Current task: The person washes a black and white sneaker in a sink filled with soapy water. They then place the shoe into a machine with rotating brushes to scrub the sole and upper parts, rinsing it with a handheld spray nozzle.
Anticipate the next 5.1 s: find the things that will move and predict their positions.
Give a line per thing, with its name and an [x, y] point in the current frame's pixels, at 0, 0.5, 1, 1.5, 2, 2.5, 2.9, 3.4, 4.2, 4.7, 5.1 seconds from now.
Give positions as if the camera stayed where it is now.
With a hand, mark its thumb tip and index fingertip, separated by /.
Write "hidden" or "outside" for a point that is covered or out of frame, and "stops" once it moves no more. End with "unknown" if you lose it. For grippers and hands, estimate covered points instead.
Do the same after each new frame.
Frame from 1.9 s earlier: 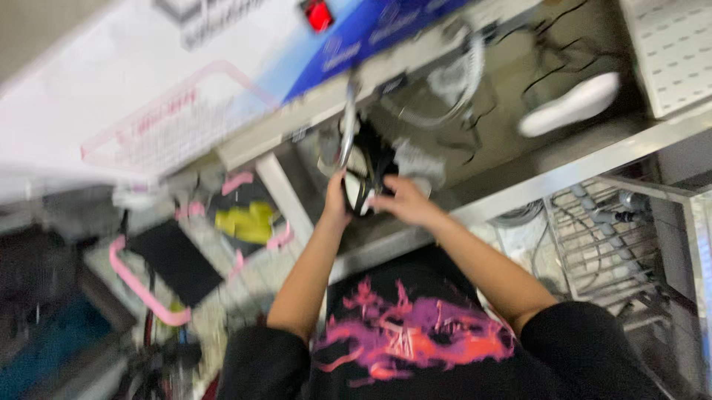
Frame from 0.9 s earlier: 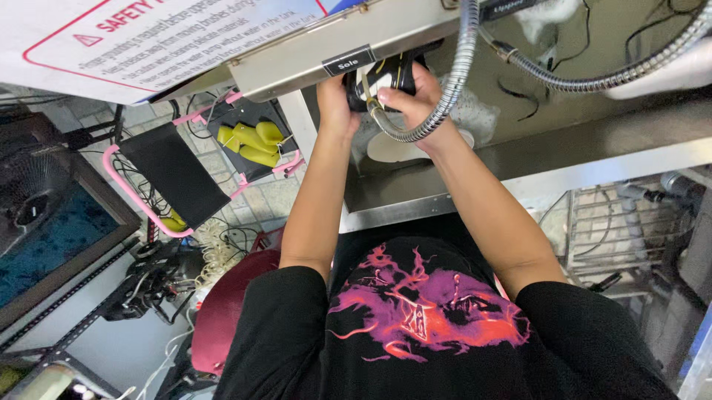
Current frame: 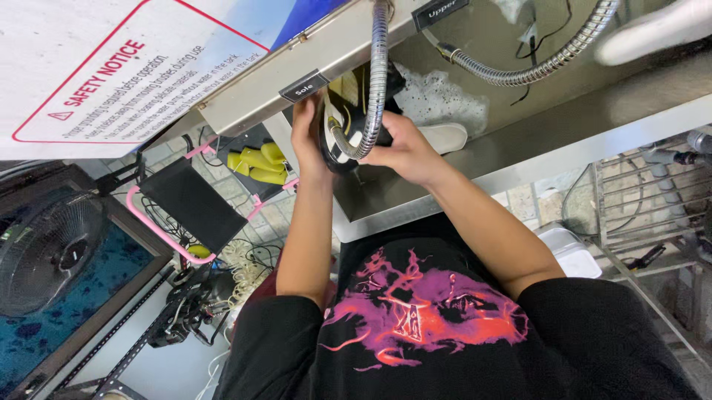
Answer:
black and white sneaker: [352, 117] [344, 106] [356, 135] [357, 143] [356, 145] [350, 146] [358, 140] [349, 133] [414, 147] [438, 145] [408, 140]
left hand: [308, 105]/[318, 83] [316, 67]/[324, 53] [308, 83]/[316, 71] [308, 80]/[316, 70] [311, 81]/[318, 72] [301, 85]/[309, 76] [314, 83]/[316, 70] [292, 86]/[293, 76] [373, 125]/[359, 74] [406, 155]/[375, 84] [363, 95]/[351, 64]
right hand: [361, 158]/[357, 139] [350, 134]/[352, 121] [362, 190]/[353, 164] [367, 200]/[358, 182] [364, 203]/[359, 182] [355, 200]/[350, 183] [362, 172]/[362, 138] [350, 159]/[349, 136] [436, 205]/[422, 168] [466, 213]/[455, 171] [422, 195]/[411, 162]

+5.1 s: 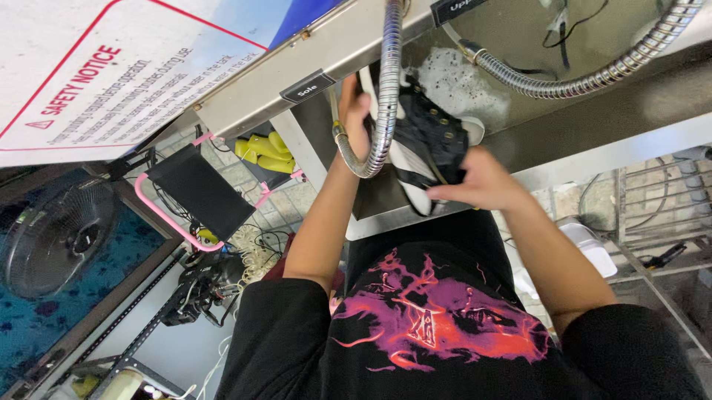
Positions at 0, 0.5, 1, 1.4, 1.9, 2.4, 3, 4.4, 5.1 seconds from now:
black and white sneaker: [421, 139] [349, 138] [359, 134] [339, 139] [322, 140] [310, 137] [316, 139] [358, 137] [366, 136]
left hand: [373, 89]/[361, 53] [319, 72]/[318, 64] [343, 95]/[350, 95] [337, 100]/[339, 94] [307, 115]/[311, 107] [275, 126]/[280, 103] [281, 150]/[303, 108] [325, 90]/[331, 90] [314, 82]/[319, 73]
right hand: [434, 199]/[423, 162] [342, 177]/[350, 158] [364, 190]/[360, 159] [403, 27]/[375, 22] [393, 12]/[353, 9] [380, 19]/[351, 16] [380, 24]/[344, 22] [365, 32]/[349, 31] [362, 68]/[356, 54]

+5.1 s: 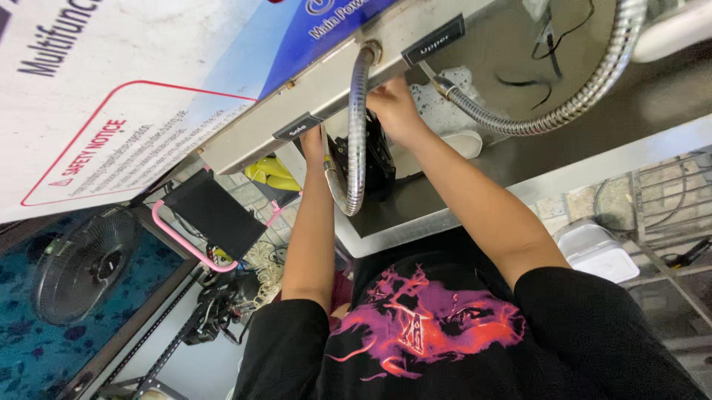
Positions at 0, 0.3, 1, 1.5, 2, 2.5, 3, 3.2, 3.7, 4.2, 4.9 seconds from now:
black and white sneaker: [365, 156] [363, 148] [374, 130] [392, 125] [420, 117] [419, 106] [418, 101] [423, 106] [426, 98] [421, 99] [425, 106]
left hand: [312, 107]/[318, 97] [326, 114]/[320, 97] [309, 96]/[315, 81] [309, 104]/[323, 83] [307, 106]/[321, 88] [315, 96]/[314, 81] [334, 92]/[322, 79] [346, 103]/[329, 84] [361, 93]/[349, 80] [314, 81]/[316, 68] [328, 95]/[318, 78]
right hand: [355, 94]/[348, 82] [356, 113]/[361, 94] [363, 96]/[375, 91] [352, 94]/[365, 63] [484, 93]/[475, 90] [488, 79]/[488, 68] [477, 56]/[477, 51] [492, 69]/[485, 66] [498, 59]/[475, 56] [475, 67]/[482, 38] [479, 84]/[498, 53]

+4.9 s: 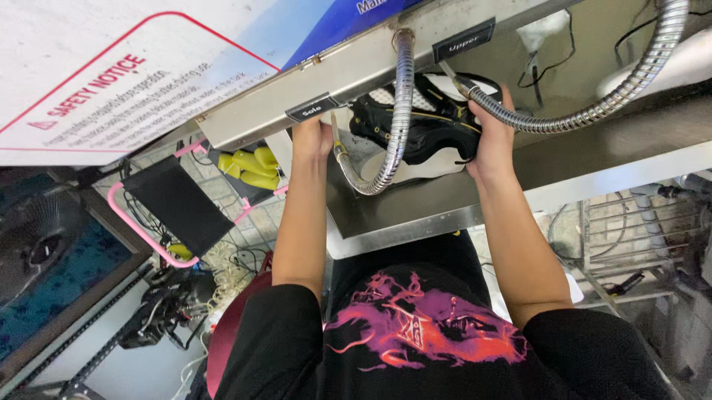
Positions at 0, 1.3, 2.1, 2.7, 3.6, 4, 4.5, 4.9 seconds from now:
black and white sneaker: [421, 120] [415, 119] [399, 125] [392, 120] [363, 138] [360, 144] [373, 160] [387, 158]
left hand: [326, 97]/[317, 79] [326, 94]/[320, 81] [301, 93]/[308, 81] [295, 81]/[305, 68] [310, 58]/[322, 45] [304, 59]/[316, 46] [304, 69]/[314, 57] [312, 72]/[323, 64]
right hand: [475, 106]/[493, 80] [475, 95]/[443, 89] [455, 97]/[466, 78] [414, 98]/[443, 75] [363, 156]/[401, 131] [354, 164]/[395, 133] [388, 205]/[418, 164] [407, 212]/[433, 173]

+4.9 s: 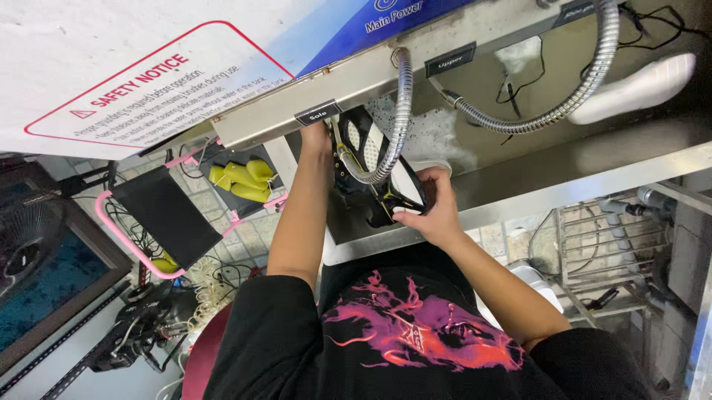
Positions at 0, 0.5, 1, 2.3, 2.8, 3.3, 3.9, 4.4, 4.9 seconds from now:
black and white sneaker: [376, 167] [387, 173] [381, 157] [352, 137] [362, 124] [350, 129] [345, 117] [350, 113] [352, 115]
left hand: [308, 88]/[318, 81] [301, 97]/[317, 88] [297, 101]/[326, 91] [295, 66]/[316, 54] [303, 67]/[322, 55] [315, 73]/[333, 61] [327, 76]/[350, 71] [322, 72]/[345, 65] [334, 78]/[354, 75]
right hand: [395, 215]/[419, 180] [419, 219]/[435, 175] [402, 200]/[434, 160] [337, 168]/[371, 105] [336, 142]/[365, 98] [332, 123]/[348, 111] [310, 88]/[326, 73] [310, 118]/[328, 83] [330, 79]/[342, 72]

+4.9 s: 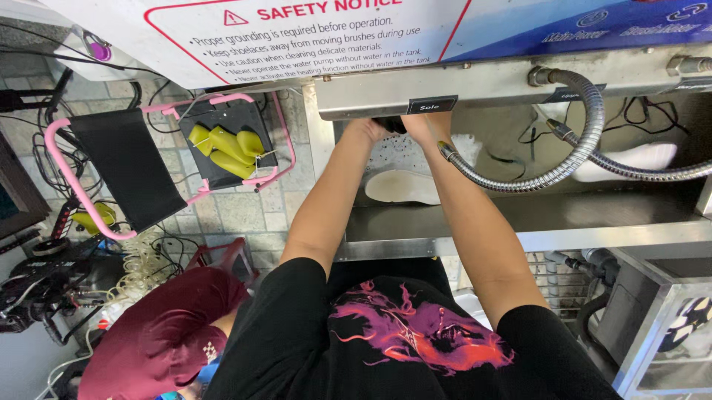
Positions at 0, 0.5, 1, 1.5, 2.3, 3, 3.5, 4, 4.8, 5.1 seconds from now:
black and white sneaker: [389, 123] [391, 132] [422, 125] [411, 123] [405, 120] [408, 130] [401, 134] [412, 168] [406, 164] [384, 159]
left hand: [376, 81]/[395, 84] [373, 87]/[394, 95] [380, 75]/[399, 75] [365, 76]/[391, 72] [373, 55]/[397, 49] [364, 75]/[401, 72] [359, 79]/[394, 75] [356, 73]/[395, 75] [355, 59]/[386, 55] [356, 48]/[385, 43]
right hand: [393, 85]/[402, 80] [384, 109]/[399, 97] [407, 121]/[434, 101] [390, 148]/[443, 101] [386, 118]/[415, 98] [387, 157]/[444, 111] [377, 159]/[438, 117] [399, 217]/[456, 178] [397, 226]/[451, 175] [369, 222]/[423, 171]

